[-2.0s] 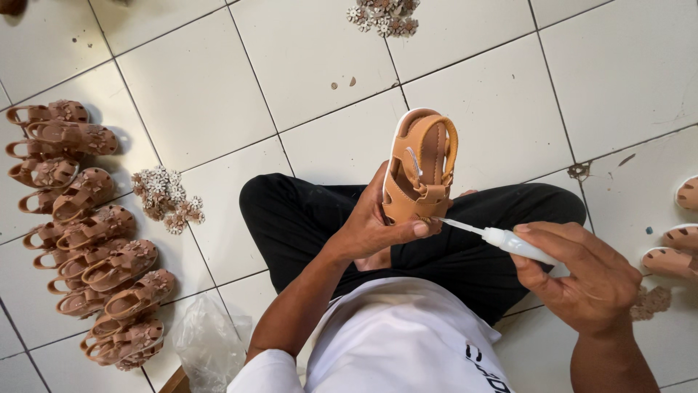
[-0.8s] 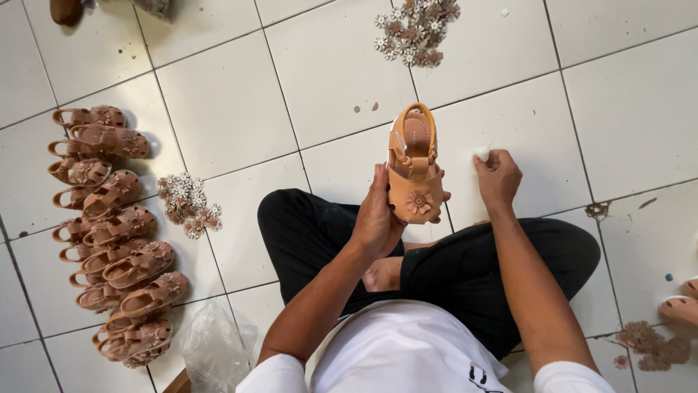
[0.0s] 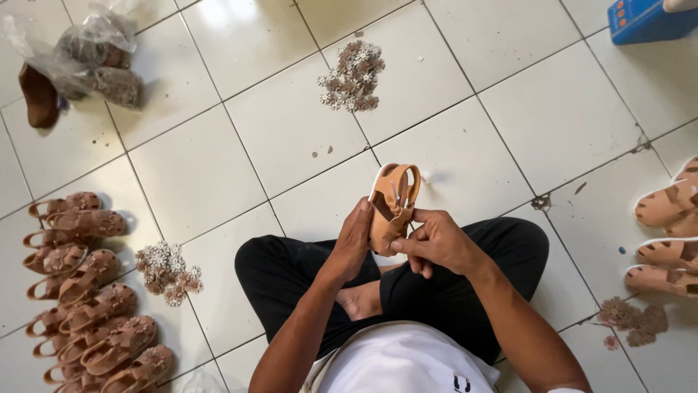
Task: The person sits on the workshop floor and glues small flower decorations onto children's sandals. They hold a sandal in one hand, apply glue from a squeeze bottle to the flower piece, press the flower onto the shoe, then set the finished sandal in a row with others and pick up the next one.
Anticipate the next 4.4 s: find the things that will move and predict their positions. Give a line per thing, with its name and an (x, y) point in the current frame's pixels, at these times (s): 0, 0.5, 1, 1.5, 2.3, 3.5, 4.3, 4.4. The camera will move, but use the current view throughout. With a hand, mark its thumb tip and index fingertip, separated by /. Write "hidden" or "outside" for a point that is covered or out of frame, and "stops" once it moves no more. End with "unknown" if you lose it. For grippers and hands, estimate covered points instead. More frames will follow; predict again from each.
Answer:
tan child's sandal with white sole: (394, 207) (403, 212) (408, 215) (409, 220) (336, 207) (368, 228) stops
white glue squeeze bottle: (426, 178) (426, 178) (426, 178) (426, 178) (426, 178) (445, 230) stops
left hand: (365, 200)/(390, 208) (374, 203)/(396, 214) (380, 202)/(403, 212) (380, 207)/(402, 214) (306, 202)/(348, 198) (350, 216)/(351, 205) stops
right hand: (396, 244)/(390, 227) (402, 244)/(398, 250) (405, 244)/(402, 251) (404, 252)/(404, 256) (430, 195)/(445, 174) (442, 235)/(446, 221) stops

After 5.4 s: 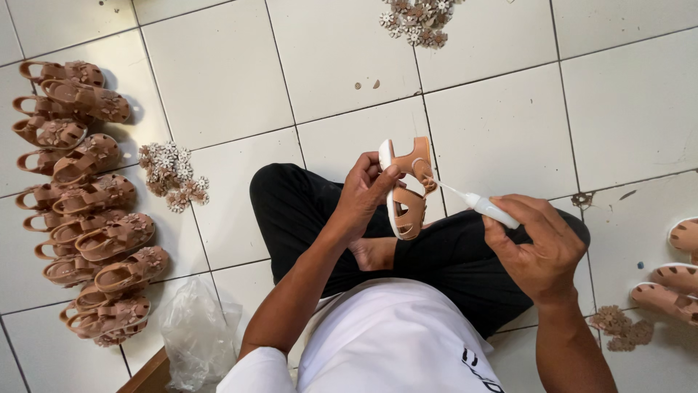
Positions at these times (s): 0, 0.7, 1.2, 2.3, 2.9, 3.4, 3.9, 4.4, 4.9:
tan child's sandal with white sole: (407, 188) (406, 190) (390, 187) (414, 192) (432, 196) (548, 262) (567, 288) (563, 272) (539, 252)
white glue squeeze bottle: (492, 211) (489, 206) (493, 135) (479, 133) stops
small brown flower decoration: (593, 343) (593, 343) (593, 343) (593, 343) (593, 343) (593, 343) (592, 352) (663, 325) (599, 282)
left hand: (396, 167)/(394, 160) (395, 167)/(393, 161) (377, 161)/(381, 161) (405, 165)/(411, 170) (425, 161)/(429, 173) (566, 232)/(555, 241) (597, 271)/(567, 270) (590, 248)/(563, 251) (559, 230)/(536, 225)
right hand: (486, 214)/(500, 200) (485, 208)/(497, 195) (484, 136)/(493, 132) (521, 226)/(519, 237) (524, 234)/(512, 241) (563, 331)/(552, 332) (581, 328)/(582, 334) (628, 320)/(626, 312) (577, 288)/(574, 280)

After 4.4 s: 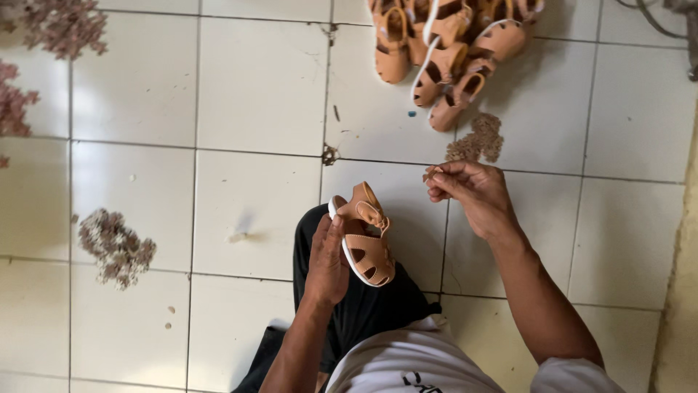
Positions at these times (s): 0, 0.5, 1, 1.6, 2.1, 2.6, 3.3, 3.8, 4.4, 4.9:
tan child's sandal with white sole: (363, 235) (334, 256) (323, 275) (323, 277) (324, 283) (332, 282) (334, 278) (325, 272) (300, 282) (282, 311)
small brown flower decoration: (432, 174) (352, 248) (315, 272) (322, 269) (323, 279) (330, 279) (336, 271) (323, 266) (297, 281) (264, 315)
left hand: (336, 220)/(354, 213) (306, 249)/(319, 234) (303, 274)/(301, 250) (311, 280)/(297, 253) (308, 285)/(301, 254) (317, 285)/(305, 253) (314, 279)/(309, 253) (305, 274)/(298, 251) (285, 293)/(264, 266) (252, 323)/(256, 293)
right hand: (438, 177)/(433, 172) (375, 237)/(371, 232) (339, 260)/(343, 255) (341, 256)/(350, 254) (348, 262)/(339, 238) (339, 272)/(338, 262) (355, 267)/(355, 263) (335, 262)/(331, 255) (305, 268)/(304, 263) (286, 328)/(266, 313)

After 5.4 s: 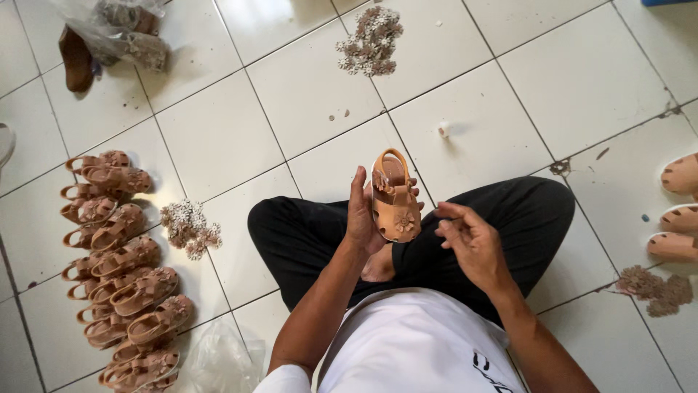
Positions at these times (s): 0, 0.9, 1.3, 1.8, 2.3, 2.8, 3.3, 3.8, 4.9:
tan child's sandal with white sole: (394, 196) (361, 168) (360, 162) (366, 161) (371, 160) (376, 162) (367, 166) (373, 164) (378, 166)
white glue squeeze bottle: (444, 130) (451, 135) (417, 160) (409, 179) (408, 180) (434, 183) (452, 198) (440, 195) (444, 197)
small brown flower decoration: (381, 186) (343, 157) (342, 153) (346, 151) (353, 155) (354, 151) (341, 159) hidden hidden
left hand: (359, 172)/(404, 174) (335, 158)/(369, 145) (332, 155)/(368, 145) (337, 156)/(373, 142) (338, 158)/(375, 147) (349, 156)/(391, 150) (343, 162)/(374, 153) (348, 160)/(380, 152) (351, 162)/(382, 153)
right hand: (441, 223)/(440, 203) (437, 131)/(451, 124) (418, 162)/(413, 163) (412, 186)/(405, 173) (414, 183)/(399, 176) (437, 191)/(432, 180) (453, 203)/(462, 187) (441, 199)/(448, 184) (444, 201)/(452, 187)

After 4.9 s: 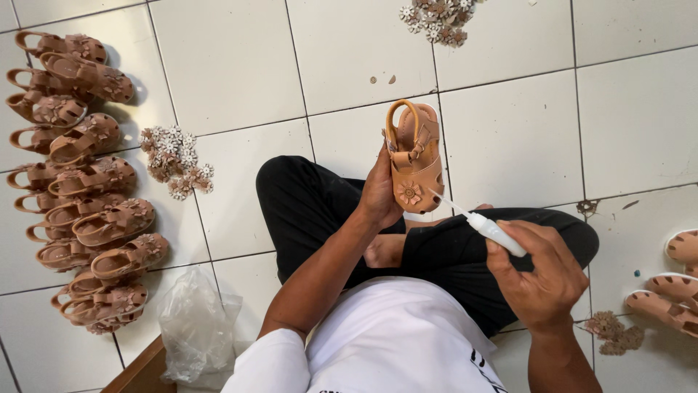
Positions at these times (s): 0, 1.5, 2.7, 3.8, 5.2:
tan child's sandal with white sole: (414, 158) (404, 157) (348, 158) (216, 221) (226, 188)
white glue squeeze bottle: (495, 234) (513, 219) (485, 147) stops
small white and tan flower decoration: hidden hidden hidden (198, 171) (244, 201)
left hand: (386, 144)/(423, 145) (381, 143)/(419, 147) (314, 149)/(349, 136) (200, 237)/(208, 212) (199, 200)/(219, 171)
right hand: (491, 235)/(507, 225) (512, 223)/(524, 210) (474, 165)/(481, 170) (205, 183)/(193, 173) (248, 197)/(254, 195)

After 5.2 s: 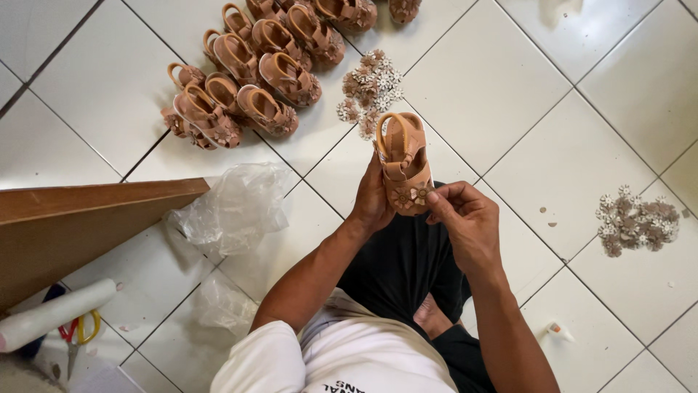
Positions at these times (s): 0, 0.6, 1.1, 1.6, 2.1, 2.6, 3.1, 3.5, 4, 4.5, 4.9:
tan child's sandal with white sole: (405, 164) (409, 170) (436, 211) (449, 253) (459, 276) (467, 275) (521, 248) (528, 257) (532, 266) (527, 266) (525, 267)
white glue squeeze bottle: (557, 331) (557, 331) (557, 331) (557, 331) (557, 331) (557, 331) (539, 326) (551, 331) outside outside outside
small brown flower decoration: hidden hidden hidden hidden hidden hidden hidden (532, 236) (531, 251) (526, 251) (523, 251)
small white and tan flower decoration: (420, 193) (422, 202) (432, 245) (427, 278) (431, 296) (447, 298) (518, 274) (537, 285) (553, 298) (549, 300) (546, 300)
left hand: (378, 147)/(414, 148) (379, 154)/(415, 155) (429, 172)/(448, 198) (465, 218)/(459, 247) (479, 240)/(468, 269) (479, 242)/(483, 270) (506, 225)/(531, 247) (511, 255)/(519, 242) (518, 283)/(520, 246) (513, 285)/(518, 243) (513, 285)/(514, 244)
right hand: (430, 196)/(429, 197) (430, 201)/(432, 208) (438, 251)/(435, 226) (428, 284)/(424, 286) (443, 302)/(435, 311) (453, 301)/(447, 290) (519, 304)/(539, 326) (536, 312)/(538, 316) outside (563, 384)/(591, 387) (566, 388)/(594, 391)

